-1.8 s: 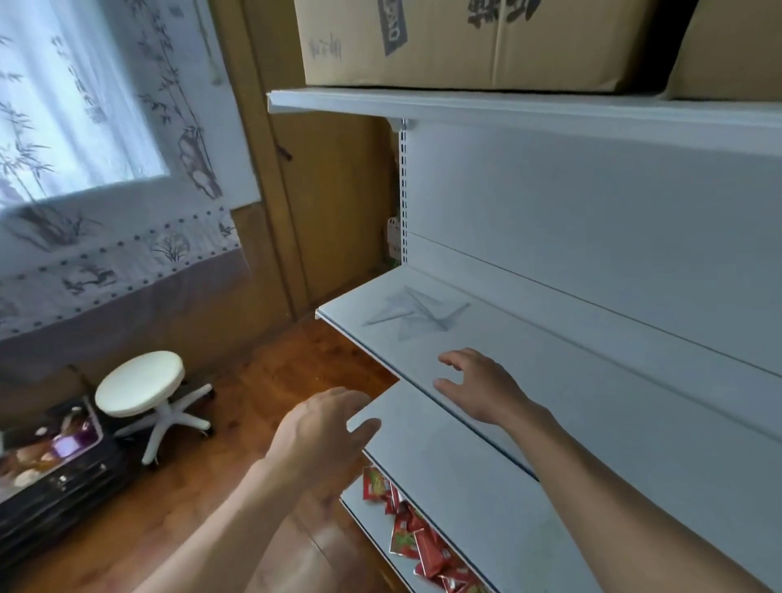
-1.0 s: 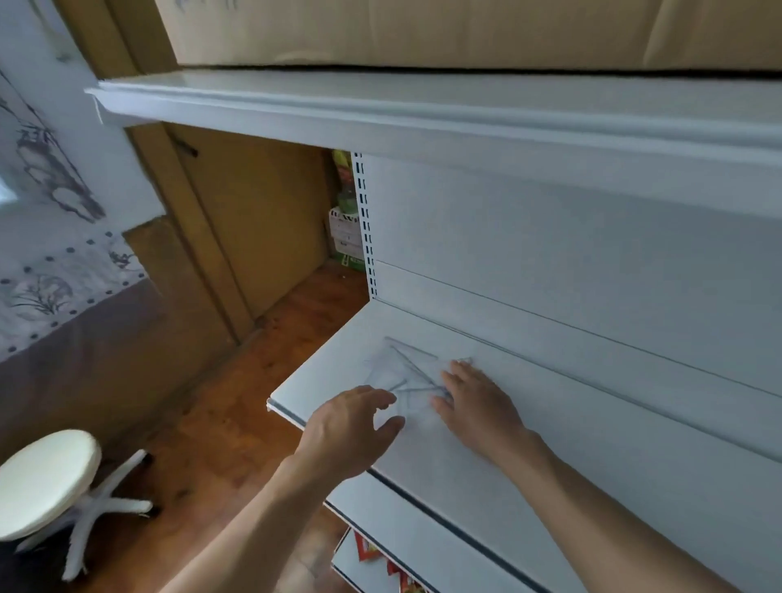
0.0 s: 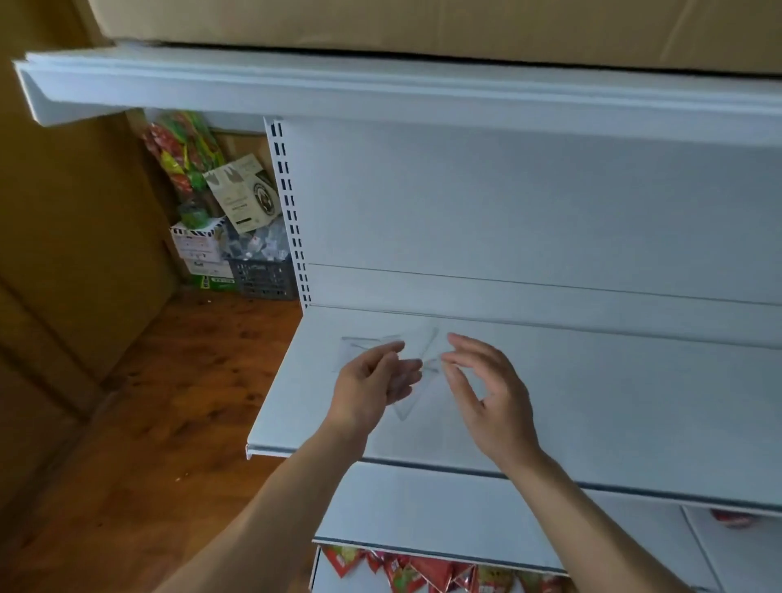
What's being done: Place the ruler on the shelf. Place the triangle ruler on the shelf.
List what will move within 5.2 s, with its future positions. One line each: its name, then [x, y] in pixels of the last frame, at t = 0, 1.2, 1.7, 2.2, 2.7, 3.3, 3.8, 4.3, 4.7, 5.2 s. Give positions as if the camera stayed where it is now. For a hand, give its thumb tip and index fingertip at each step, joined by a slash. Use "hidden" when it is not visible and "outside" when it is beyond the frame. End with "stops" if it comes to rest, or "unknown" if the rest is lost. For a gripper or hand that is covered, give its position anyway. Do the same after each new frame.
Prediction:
clear isosceles triangle ruler: [423, 351] outside outside outside outside outside outside outside outside outside
left hand: [390, 354]/[404, 344] outside outside outside outside outside outside outside outside outside
right hand: [447, 363]/[442, 354] outside outside outside outside outside outside outside outside outside

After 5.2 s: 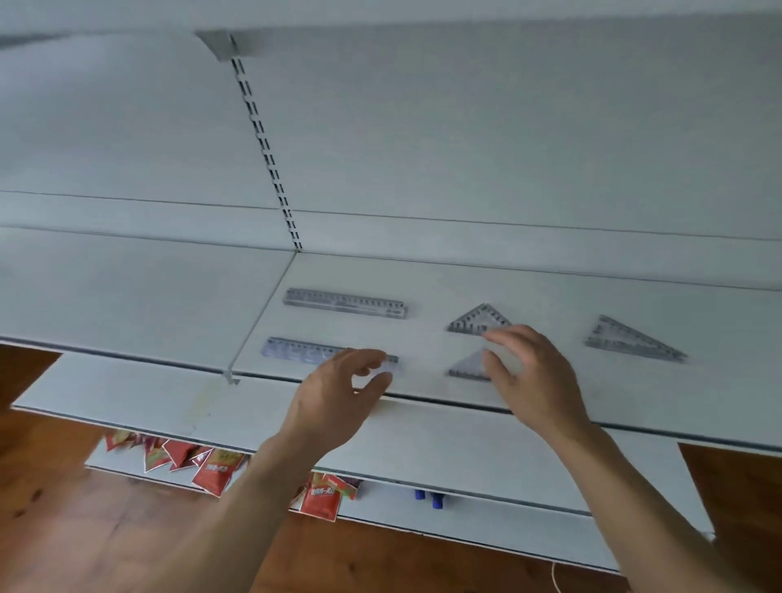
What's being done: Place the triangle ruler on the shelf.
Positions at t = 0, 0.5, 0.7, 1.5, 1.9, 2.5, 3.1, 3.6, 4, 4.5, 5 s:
clear long right-triangle ruler: hidden hidden hidden outside outside outside outside outside outside outside [503, 480]
left hand: [387, 372]/[386, 354] outside outside outside outside outside outside outside outside [130, 570]/[143, 557] [460, 455]/[461, 453]
right hand: [488, 355]/[487, 339] [58, 373]/[70, 352] outside outside outside outside outside outside outside outside [536, 559]/[528, 548]

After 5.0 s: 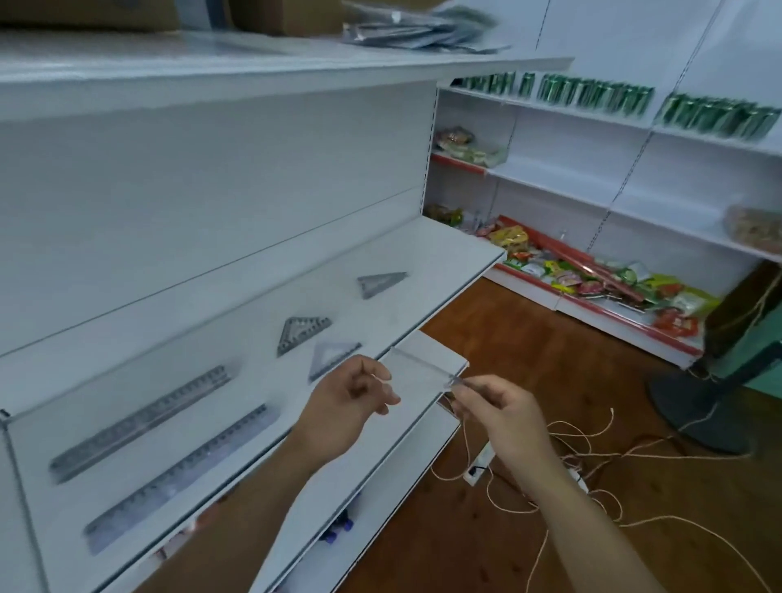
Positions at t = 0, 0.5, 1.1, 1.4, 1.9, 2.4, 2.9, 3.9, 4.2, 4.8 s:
clear long right-triangle ruler: [415, 370] [410, 291] [408, 292] [407, 298] stops
left hand: [384, 388]/[386, 383] [395, 299]/[396, 302] [407, 302]/[385, 292] [405, 308]/[384, 302] [405, 310]/[384, 302] [404, 298]/[379, 290] [217, 498]/[183, 499] unknown
right hand: [456, 387]/[450, 387] [436, 282]/[434, 278] [429, 285]/[423, 279] [426, 289]/[422, 284] [426, 289]/[420, 284] [423, 273]/[418, 273] [234, 405]/[214, 401] unknown

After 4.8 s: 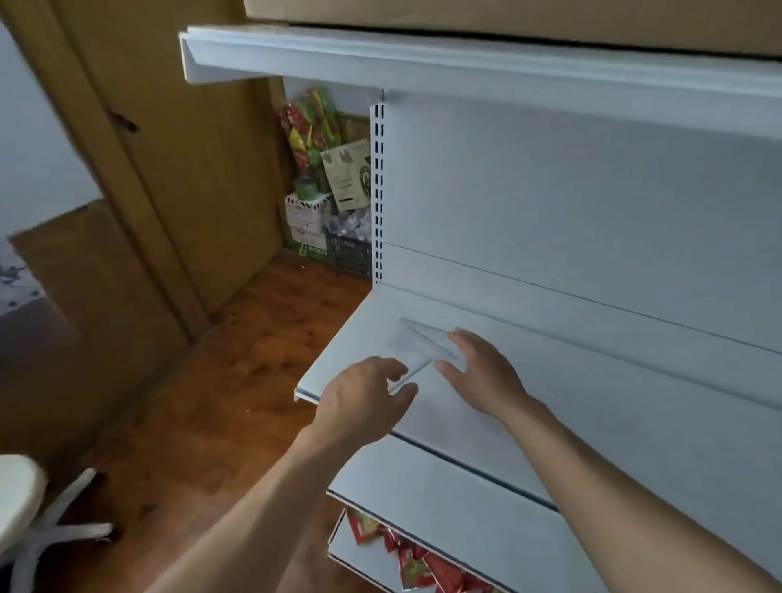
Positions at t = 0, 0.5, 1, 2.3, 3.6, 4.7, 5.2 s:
clear isosceles triangle ruler: [450, 348] [449, 350] [496, 331] outside hidden outside outside
left hand: [416, 376]/[408, 361] [403, 359]/[402, 347] [437, 331]/[444, 341] outside unknown
right hand: [439, 359]/[450, 330] [439, 347]/[444, 341] [514, 306]/[495, 315] outside unknown

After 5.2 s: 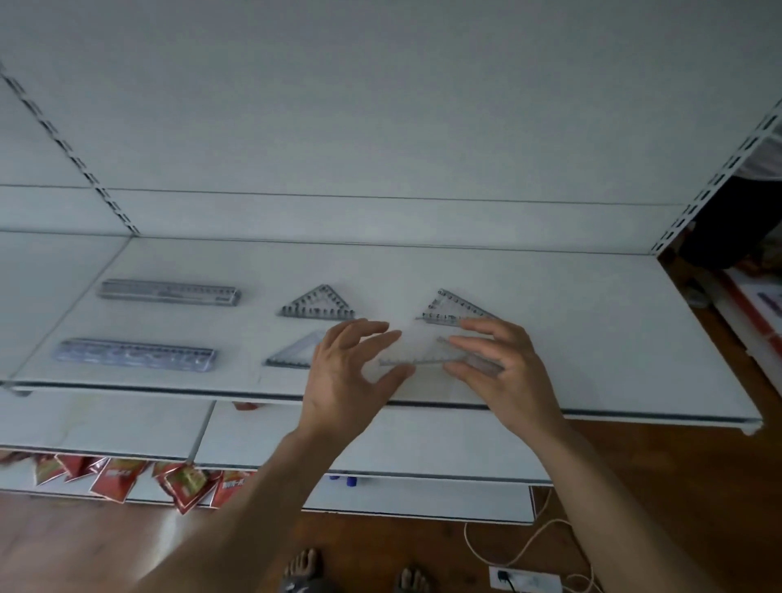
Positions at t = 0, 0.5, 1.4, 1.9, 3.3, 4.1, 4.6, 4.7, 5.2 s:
clear isosceles triangle ruler: [422, 350] [309, 348] [309, 351] [306, 352] hidden hidden hidden hidden hidden
left hand: [407, 366]/[396, 336] [291, 365]/[284, 335] [288, 364]/[284, 335] [283, 364]/[278, 333] outside outside outside outside outside
right hand: [448, 364]/[449, 339] [330, 364]/[337, 344] [326, 370]/[336, 354] [322, 364]/[335, 343] outside outside outside outside outside

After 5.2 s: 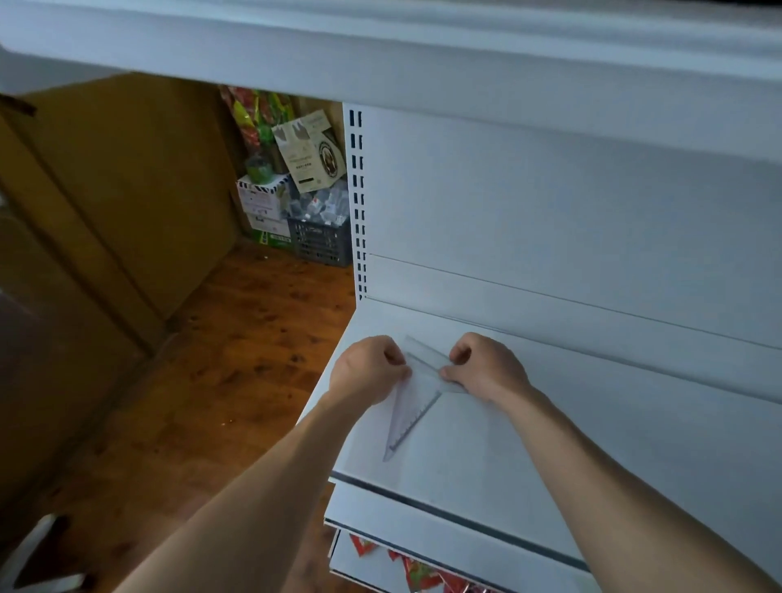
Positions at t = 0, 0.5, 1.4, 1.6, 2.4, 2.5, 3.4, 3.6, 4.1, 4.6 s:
clear long right-triangle ruler: [423, 364] [525, 368] outside hidden outside outside outside outside outside outside
left hand: [410, 364]/[403, 361] [508, 382]/[500, 381] outside unknown
right hand: [441, 370]/[455, 361] [555, 391]/[566, 387] unknown

